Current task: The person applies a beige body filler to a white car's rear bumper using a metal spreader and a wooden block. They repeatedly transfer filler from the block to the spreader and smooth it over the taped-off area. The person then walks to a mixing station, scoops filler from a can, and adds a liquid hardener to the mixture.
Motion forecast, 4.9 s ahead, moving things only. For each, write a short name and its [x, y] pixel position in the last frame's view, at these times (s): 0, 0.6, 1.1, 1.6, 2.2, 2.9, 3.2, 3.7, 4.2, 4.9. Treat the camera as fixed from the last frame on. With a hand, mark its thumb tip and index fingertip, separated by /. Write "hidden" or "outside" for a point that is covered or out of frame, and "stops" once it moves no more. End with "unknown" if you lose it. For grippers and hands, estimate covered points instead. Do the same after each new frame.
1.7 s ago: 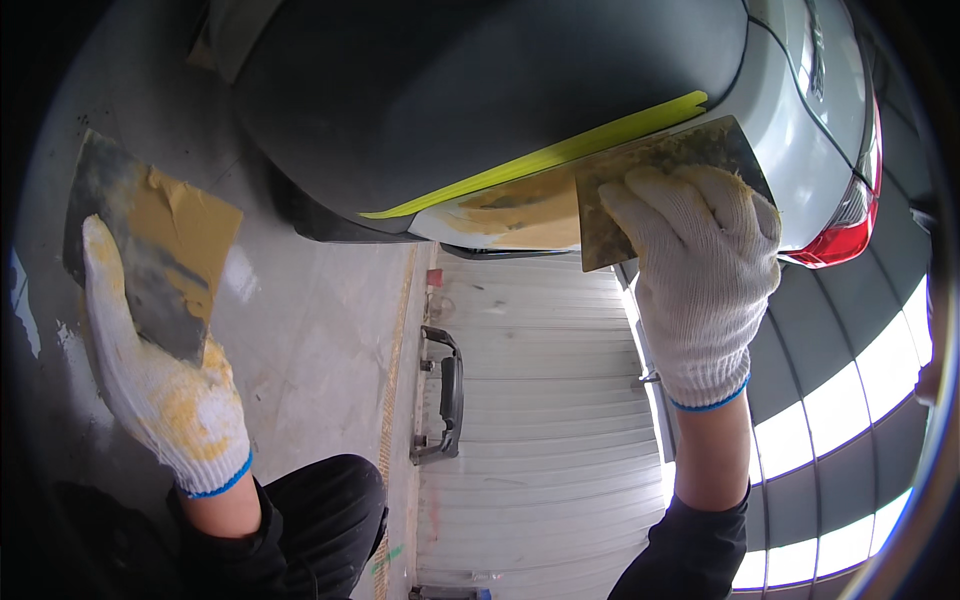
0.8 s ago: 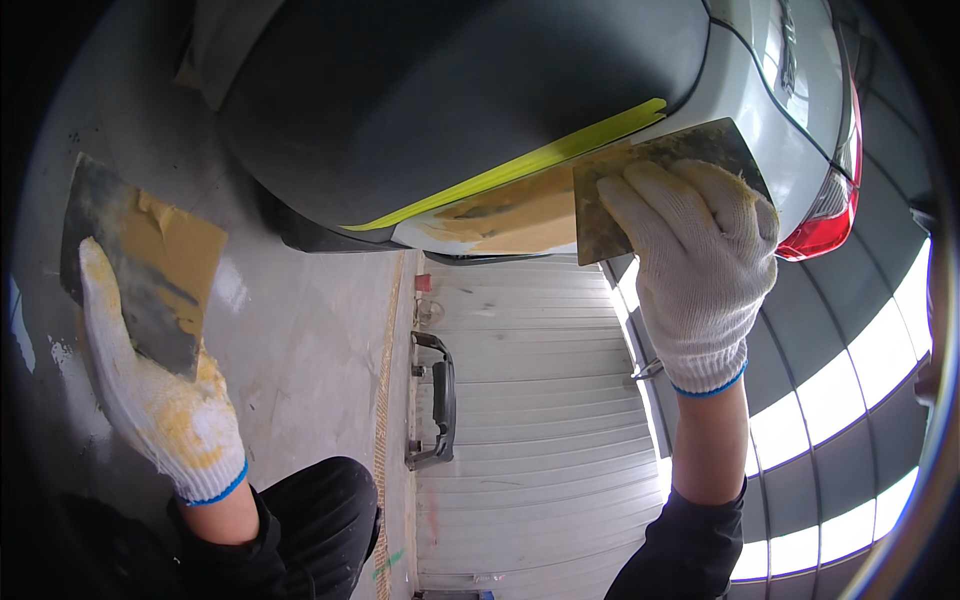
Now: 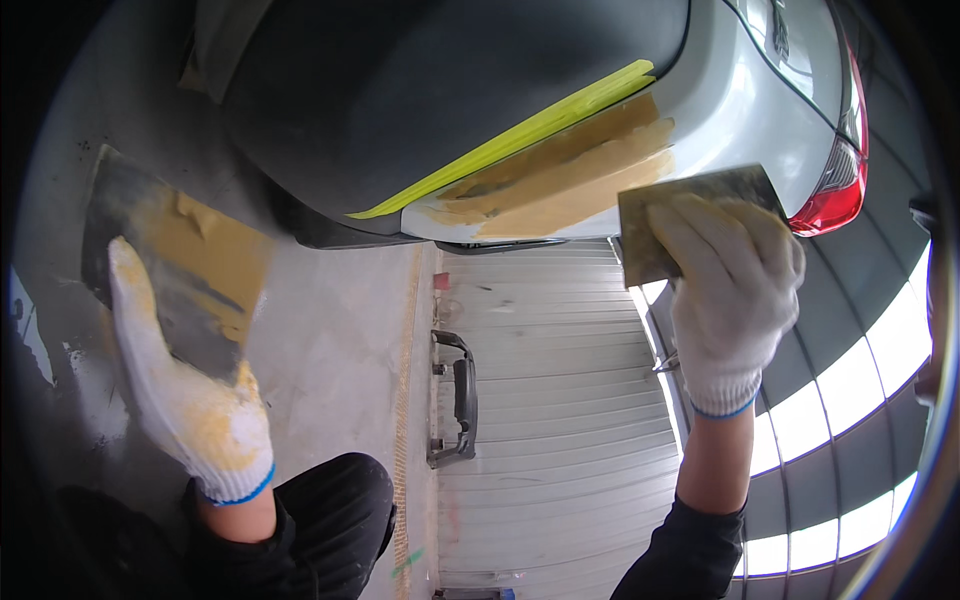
large gray metal putty plate: [180, 258] [364, 337] [325, 299] [237, 250] [225, 238] [244, 249] [247, 250] [252, 248] [247, 244] [258, 248]
small filler-coated spreader: [699, 225] [439, 371] [493, 360] [529, 307] [526, 213] [532, 227] [533, 212] [536, 200] [563, 205] [571, 207]
left hand: [196, 311]/[130, 256] [346, 352]/[332, 308] [333, 329]/[301, 283] [218, 274]/[186, 227] [191, 265]/[176, 222] [219, 270]/[199, 226] [216, 272]/[196, 231] [229, 270]/[204, 223] [222, 273]/[196, 233] [231, 275]/[204, 229]
right hand: [669, 256]/[670, 225] [423, 380]/[415, 350] [476, 390]/[470, 372] [495, 347]/[475, 313] [483, 264]/[474, 214] [485, 276]/[485, 227] [496, 257]/[486, 209] [493, 258]/[496, 205] [520, 261]/[512, 208] [531, 262]/[521, 220]

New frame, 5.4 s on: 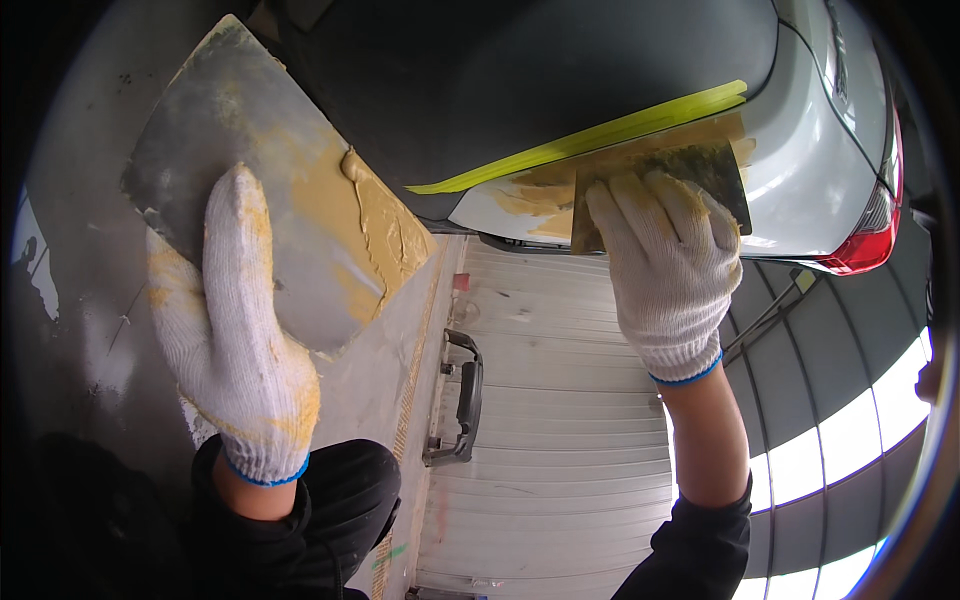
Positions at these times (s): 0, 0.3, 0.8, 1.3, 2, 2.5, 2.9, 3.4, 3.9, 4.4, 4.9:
large gray metal putty plate: [273, 187] [275, 187] [290, 209] [281, 194] [293, 205] [287, 193] [286, 196] [412, 312] [423, 377] [336, 323] [385, 408]
small filler-coated spreader: [660, 195] [654, 186] [692, 224] [691, 179] [737, 219] [724, 166] [730, 183] [659, 369] [443, 363] [345, 426] [373, 517]
left hand: [240, 218]/[216, 169] [239, 224]/[214, 171] [252, 243]/[221, 187] [264, 240]/[218, 175] [262, 259]/[223, 191] [244, 227]/[218, 175] [249, 240]/[205, 176] [403, 335]/[382, 269] [417, 389]/[411, 351] [332, 322]/[313, 278] [399, 436]/[369, 397]
right hand: [606, 249]/[607, 191] [599, 240]/[599, 180] [632, 257]/[640, 218] [635, 226]/[639, 172] [680, 247]/[688, 208] [687, 194]/[670, 164] [682, 219]/[685, 189] [619, 353]/[639, 338] [436, 382]/[427, 348] [342, 398]/[324, 354] [380, 493]/[316, 449]

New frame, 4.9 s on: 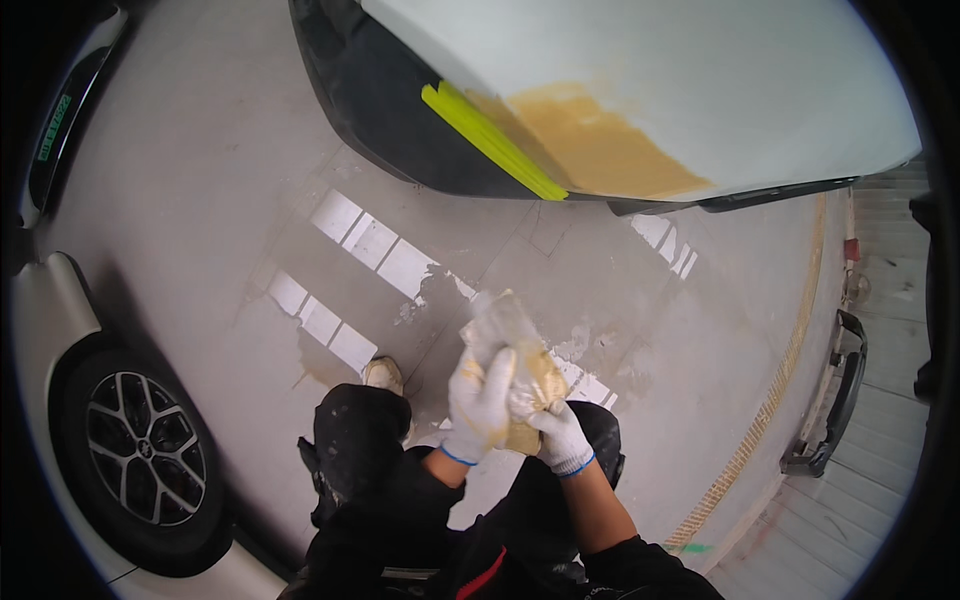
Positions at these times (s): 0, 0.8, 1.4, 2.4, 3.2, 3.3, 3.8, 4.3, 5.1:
large gray metal putty plate: [511, 345] hidden outside [862, 482] [902, 368] [903, 358] [906, 315] [897, 267] hidden
small filler-coated spreader: [526, 424] outside outside [875, 480] [900, 390] [900, 375] [898, 322] [901, 265] [884, 231]
right hand: [528, 407]/[520, 374] outside unknown

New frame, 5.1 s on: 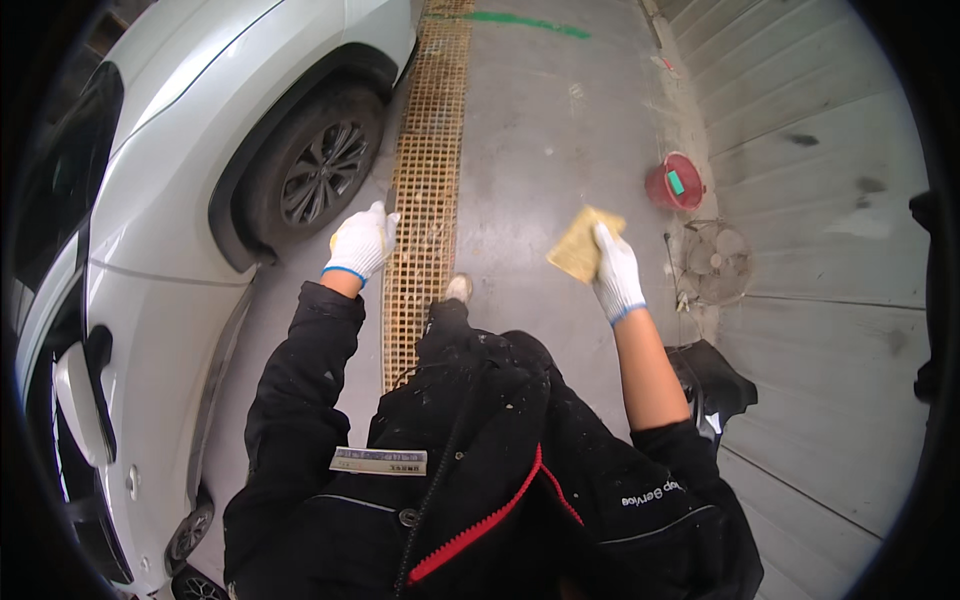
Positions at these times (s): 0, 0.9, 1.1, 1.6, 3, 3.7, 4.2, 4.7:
large gray metal putty plate: hidden [415, 75] [474, 26] outside outside outside outside outside
small filler-coated spreader: [585, 244] [633, 44] outside outside outside outside outside outside
left hand: [395, 215]/[376, 217] [425, 71]/[410, 78] [469, 19]/[472, 27] outside outside outside outside unknown
right hand: [595, 226]/[587, 227] [629, 36]/[628, 38] outside outside outside outside outside outside

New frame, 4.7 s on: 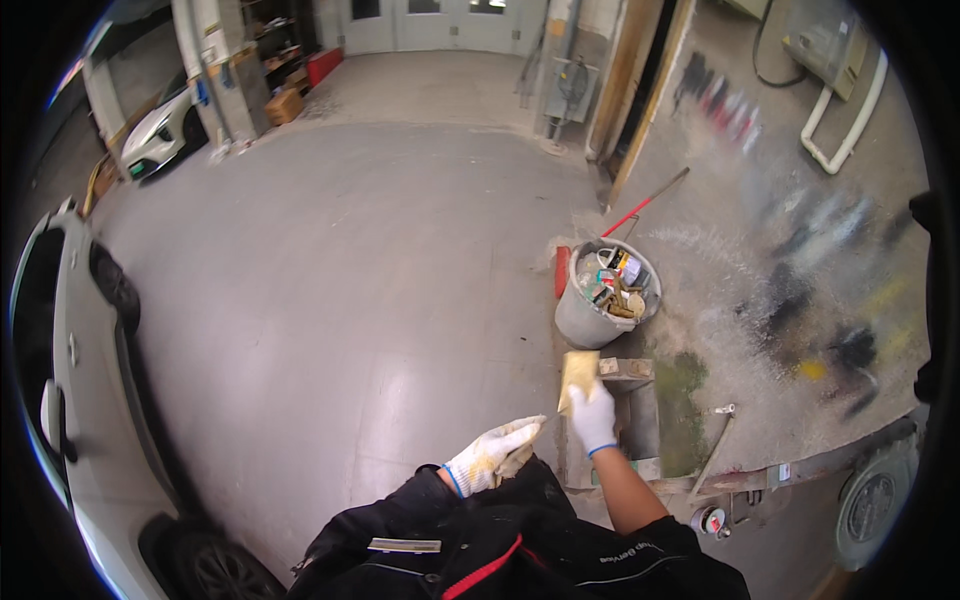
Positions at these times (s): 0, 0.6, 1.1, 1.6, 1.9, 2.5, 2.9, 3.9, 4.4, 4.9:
large gray metal putty plate: [518, 446] [483, 187] [556, 137] [592, 85] [632, 91] [675, 127] [662, 117] [666, 138] [659, 141] [619, 116]
small filler-coated spreader: [579, 382] [506, 173] [581, 135] [595, 98] [631, 105] [670, 127] [661, 118] [671, 138] [662, 141] [623, 116]
rectangular metal can with white cap: hidden hidden hidden hidden hidden [655, 159] [655, 159] [652, 181] [674, 172] [636, 163]
left hand: [530, 423]/[541, 426] [481, 175]/[484, 177] [554, 135]/[556, 139] [597, 87]/[599, 88] [634, 89]/[639, 96] [677, 124]/[676, 132] [662, 113]/[666, 122] [664, 136]/[659, 142] [654, 138]/[647, 142] [615, 111]/[604, 116]
right hand: [567, 392]/[567, 384] [515, 171]/[506, 169] [582, 133]/[578, 134] [597, 96]/[593, 98] [633, 103]/[629, 107] [673, 146]/[668, 145] [679, 144]/[676, 147] [653, 179]/[652, 180] [670, 165]/[668, 168] [640, 162]/[640, 166]

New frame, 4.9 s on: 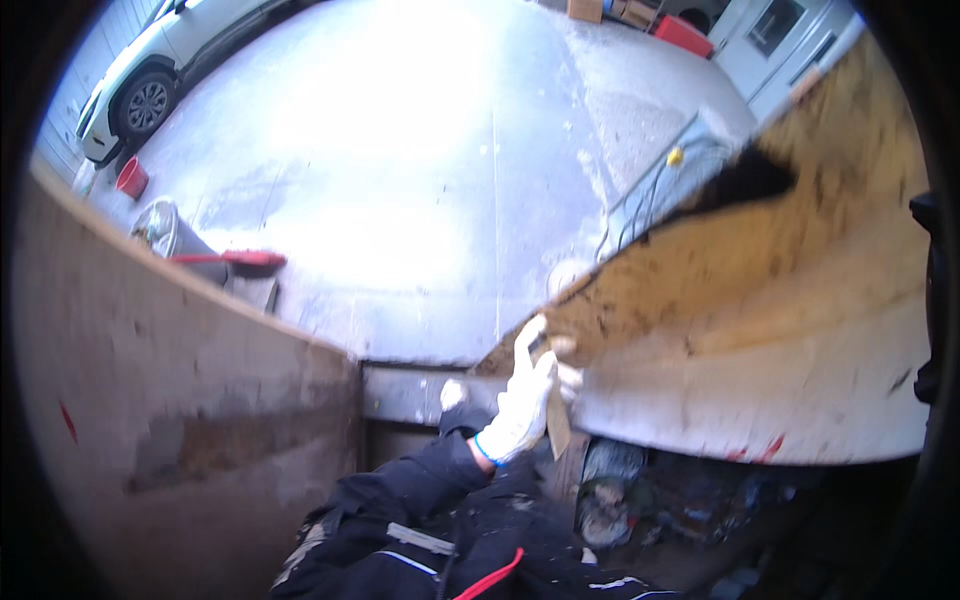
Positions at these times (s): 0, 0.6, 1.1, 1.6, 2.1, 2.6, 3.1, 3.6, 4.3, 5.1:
large gray metal putty plate: [549, 387] [466, 106] [275, 62] [196, 61] [147, 82] [92, 132] [60, 173] [32, 243] hidden hidden
small filler-coated spreader: [557, 411] [454, 123] [224, 57] [200, 59] [150, 80] [95, 129] [62, 170] [34, 240] hidden hidden
rectangular metal can with white cap: [562, 501] [501, 298] [489, 246] [378, 103] [285, 83] [211, 107] [147, 134] [120, 175] [64, 251] [61, 326]
left hand: [549, 360]/[541, 322] [476, 76]/[489, 91] [214, 39]/[232, 38] [183, 58]/[194, 60] [138, 81]/[143, 83] [83, 137]/[87, 138] [54, 179]/[58, 174] unknown
right hand: [567, 512]/[558, 511] [545, 286]/[534, 295] [503, 208]/[508, 237] [380, 83]/[381, 92] [288, 56]/[290, 61] [204, 95]/[207, 100] [145, 114]/[147, 116] [115, 166]/[117, 168] [60, 245]/[61, 246] [58, 322]/[58, 322]

